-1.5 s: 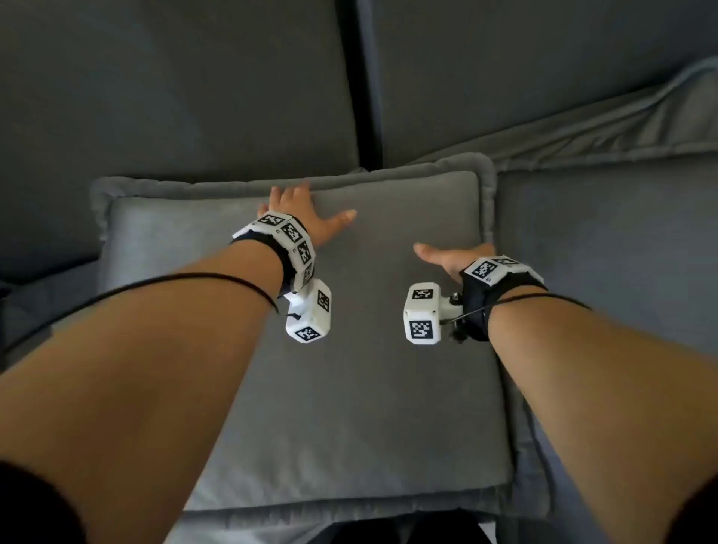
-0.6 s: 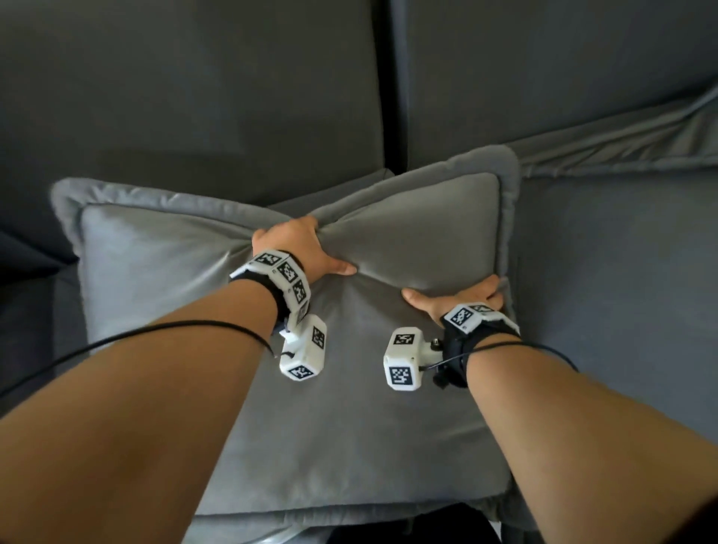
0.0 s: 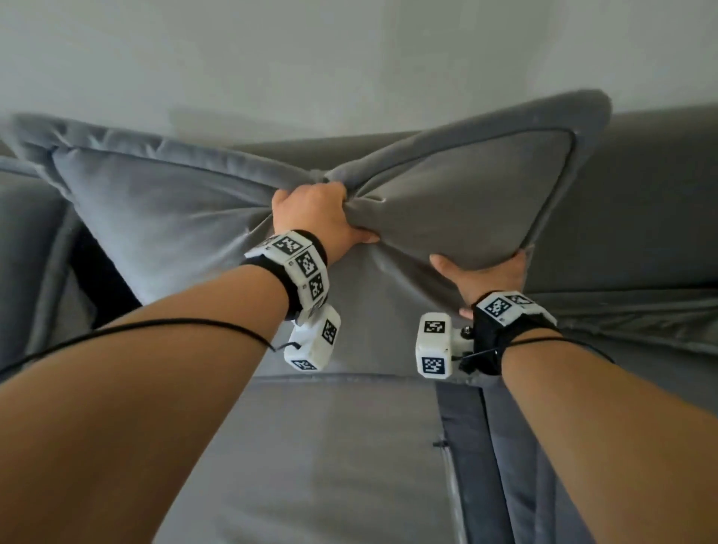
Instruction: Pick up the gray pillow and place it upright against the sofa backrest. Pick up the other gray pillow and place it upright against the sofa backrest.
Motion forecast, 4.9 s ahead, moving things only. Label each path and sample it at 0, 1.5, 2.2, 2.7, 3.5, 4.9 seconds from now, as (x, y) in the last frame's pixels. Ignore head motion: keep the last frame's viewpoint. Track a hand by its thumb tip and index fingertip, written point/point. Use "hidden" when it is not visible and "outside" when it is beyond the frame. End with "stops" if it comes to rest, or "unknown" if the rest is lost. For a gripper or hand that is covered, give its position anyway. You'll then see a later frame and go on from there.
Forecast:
gray pillow: (309, 258) (319, 215) stops
gray pillow: (662, 376) (662, 376) (662, 376) (662, 376) outside outside
left hand: (381, 228)/(344, 212) (455, 279)/(420, 236) outside outside outside outside
right hand: (423, 248)/(502, 247) (480, 277)/(528, 253) outside outside outside outside

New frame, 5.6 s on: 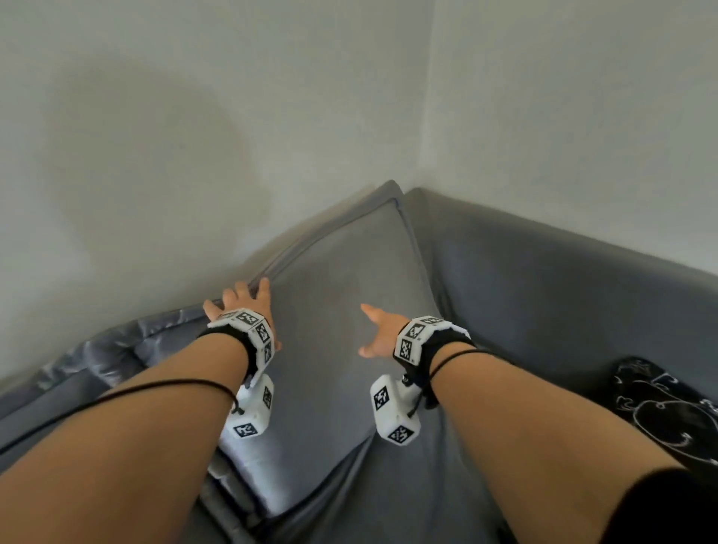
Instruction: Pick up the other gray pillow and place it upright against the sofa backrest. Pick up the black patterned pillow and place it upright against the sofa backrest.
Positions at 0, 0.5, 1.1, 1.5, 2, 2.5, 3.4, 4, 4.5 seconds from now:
gray pillow: (297, 353) (317, 348) (399, 298) hidden hidden hidden hidden hidden hidden
black floral patterned pillow: (668, 421) (668, 421) (668, 421) (668, 421) (668, 421) (668, 421) outside outside outside
left hand: (280, 346)/(263, 277) (299, 348)/(276, 293) (569, 397)/(544, 343) outside outside outside outside outside outside
right hand: (359, 352)/(366, 302) (387, 361)/(403, 322) (625, 440)/(645, 439) outside outside outside outside outside outside

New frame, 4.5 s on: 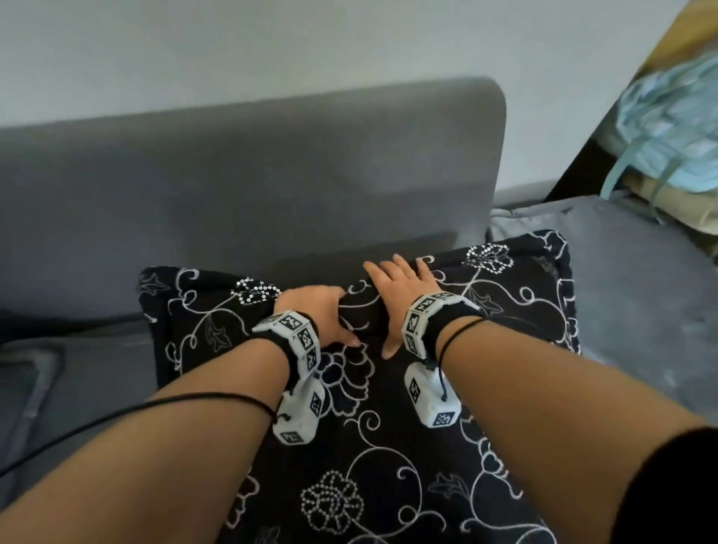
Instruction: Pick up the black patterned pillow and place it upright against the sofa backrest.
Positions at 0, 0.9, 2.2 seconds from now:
black floral patterned pillow: (365, 415) (176, 276) (182, 195)
left hand: (362, 341)/(342, 315) (92, 201)/(42, 182) (115, 180)/(46, 116)
right hand: (385, 355)/(371, 263) (122, 205)/(105, 129) (216, 164)/(176, 95)

